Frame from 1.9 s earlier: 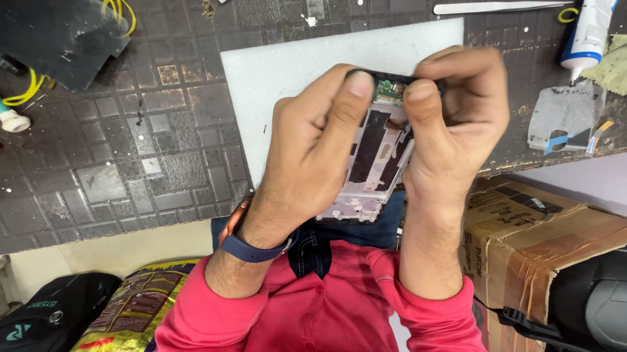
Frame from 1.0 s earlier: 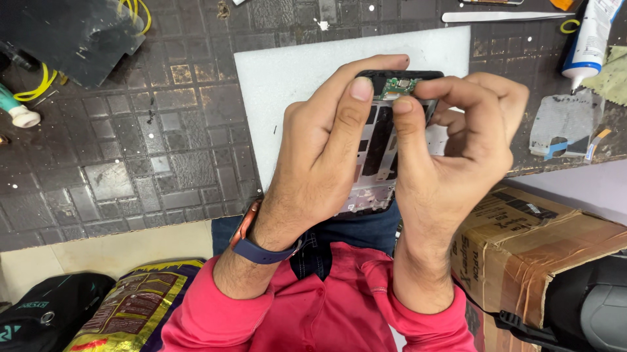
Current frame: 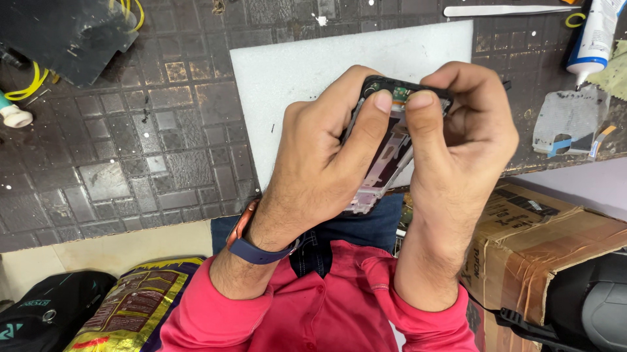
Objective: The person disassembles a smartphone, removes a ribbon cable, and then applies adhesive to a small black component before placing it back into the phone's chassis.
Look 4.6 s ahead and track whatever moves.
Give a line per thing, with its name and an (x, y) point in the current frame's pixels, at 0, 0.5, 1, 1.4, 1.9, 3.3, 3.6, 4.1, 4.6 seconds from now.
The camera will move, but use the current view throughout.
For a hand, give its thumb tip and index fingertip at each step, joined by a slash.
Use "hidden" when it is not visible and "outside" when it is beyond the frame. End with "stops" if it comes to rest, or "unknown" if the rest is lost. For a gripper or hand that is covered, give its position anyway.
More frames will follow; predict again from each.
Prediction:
smartphone chassis with black rim: (390, 147) (377, 159) (372, 167) (366, 164) (314, 81) (371, 123) stops
orange ribbon cable: outside outside outside outside outside outside outside outside (529, 4)
left hand: (386, 94)/(384, 108) (377, 88)/(379, 120) (382, 103)/(378, 122) (365, 92)/(374, 111) (173, 67)/(248, 19) (314, 180)/(271, 142) (311, 184)/(265, 147) (307, 185)/(263, 149) (290, 129)/(280, 113)
right hand: (417, 90)/(433, 84) (416, 95)/(425, 100) (452, 101)/(402, 107) (467, 109)/(395, 102) (524, 120)/(421, 96) outside outside outside/(553, 6) outside/(517, 12)

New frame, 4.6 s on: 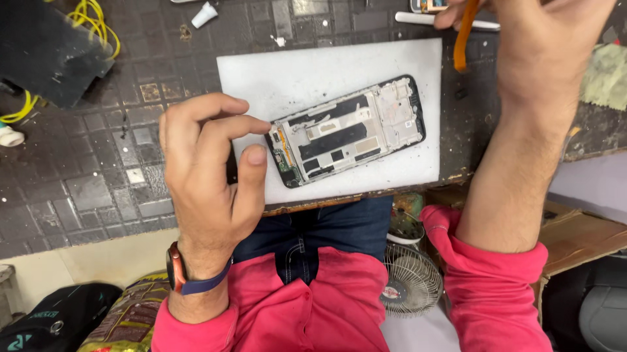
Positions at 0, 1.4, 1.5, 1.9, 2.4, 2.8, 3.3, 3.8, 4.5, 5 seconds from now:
orange ribbon cable: (467, 20) (408, 124) (402, 133) (376, 169) (376, 148) (411, 93) (361, 170) (324, 167) (319, 167) (325, 166)
left hand: (266, 138)/(259, 124) (288, 154)/(281, 133) (309, 171)/(284, 137) (339, 207)/(307, 167) (317, 184)/(309, 179) (308, 169)/(300, 168) (298, 165)/(288, 164) (288, 191)/(289, 173) (293, 195)/(299, 167) (293, 193)/(302, 169)
right hand: outside/(481, 24) (415, 100)/(417, 81) (405, 156)/(399, 129) (377, 193)/(359, 185) (376, 160)/(357, 151) (492, 70)/(499, 65) (398, 158)/(411, 154) (374, 156)/(387, 157) (363, 157)/(378, 158) (365, 156)/(377, 158)

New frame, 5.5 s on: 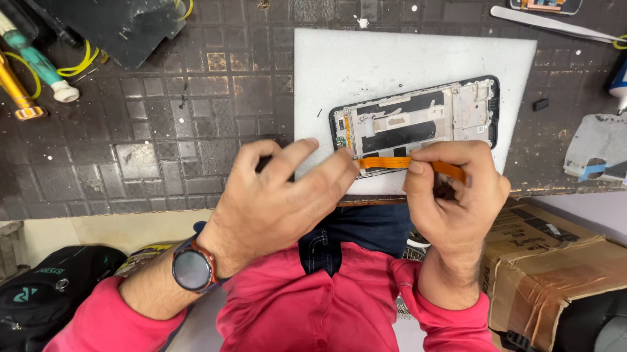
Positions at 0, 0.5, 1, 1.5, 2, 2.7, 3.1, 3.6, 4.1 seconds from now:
orange ribbon cable: (408, 162) (408, 160) (409, 160) (409, 159) (417, 159) (416, 153) (413, 154) (405, 141) (404, 143)
left hand: (338, 183)/(353, 162) (334, 183)/(351, 159) (334, 179)/(354, 161) (340, 176)/(353, 159) (339, 180)/(350, 156) (341, 186)/(349, 157) (336, 184)/(350, 158) (342, 178)/(366, 155) (342, 179)/(365, 158)
right hand: (416, 155)/(429, 152) (417, 153)/(429, 156) (417, 153)/(429, 157) (417, 152)/(430, 156) (433, 146)/(448, 151) (552, 152)/(558, 160) (543, 156)/(561, 161) (478, 125)/(528, 136) (462, 127)/(497, 131)

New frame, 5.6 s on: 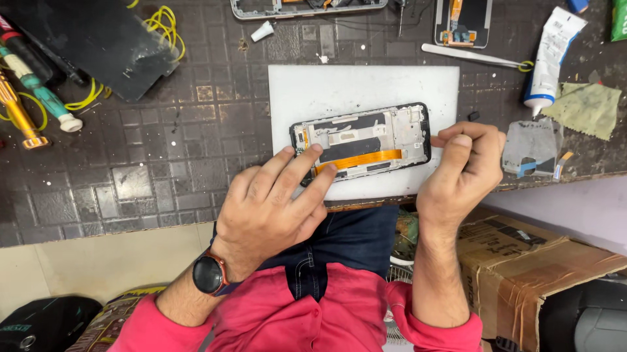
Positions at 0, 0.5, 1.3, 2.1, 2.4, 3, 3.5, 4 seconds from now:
left hand: (316, 193)/(328, 165) (319, 193)/(331, 169) (326, 197)/(351, 166) (335, 122)/(332, 63) (361, 24)/outside (341, 10)/outside (343, 22)/outside outside
right hand: (461, 138)/(446, 138) (375, 179)/(390, 165) (371, 186)/(379, 168) (380, 182)/(385, 166) (390, 186)/(394, 166) (419, 194)/(432, 160) (527, 194)/(540, 187) (511, 183)/(523, 189)

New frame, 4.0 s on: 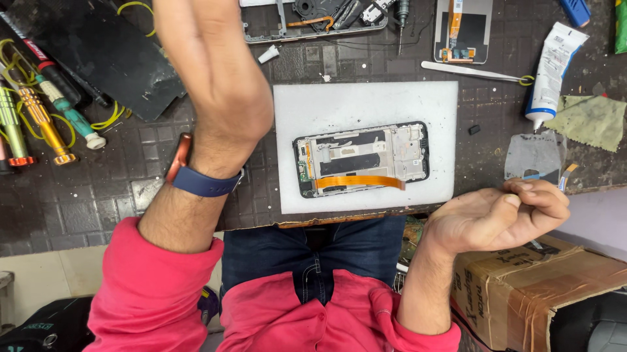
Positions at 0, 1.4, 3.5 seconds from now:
left hand: (220, 6)/outside (349, 34)/(345, 7) outside
right hand: (509, 195)/(522, 201) (439, 13)/(438, 8) outside

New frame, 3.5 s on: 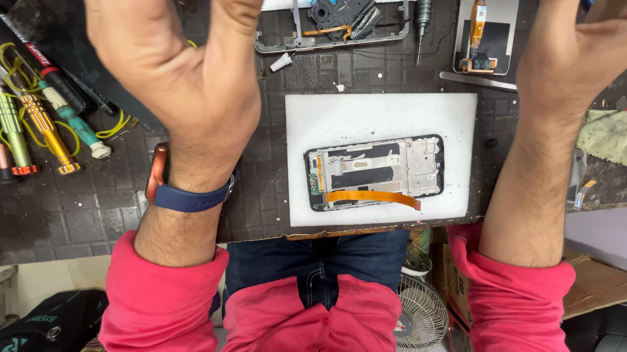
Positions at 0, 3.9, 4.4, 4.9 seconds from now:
small round clear container: hidden (312, 5) (334, 18) (337, 23)
left hand: outside (312, 11)/(273, 2) (322, 42)/(299, 0) (330, 47)/(310, 1)

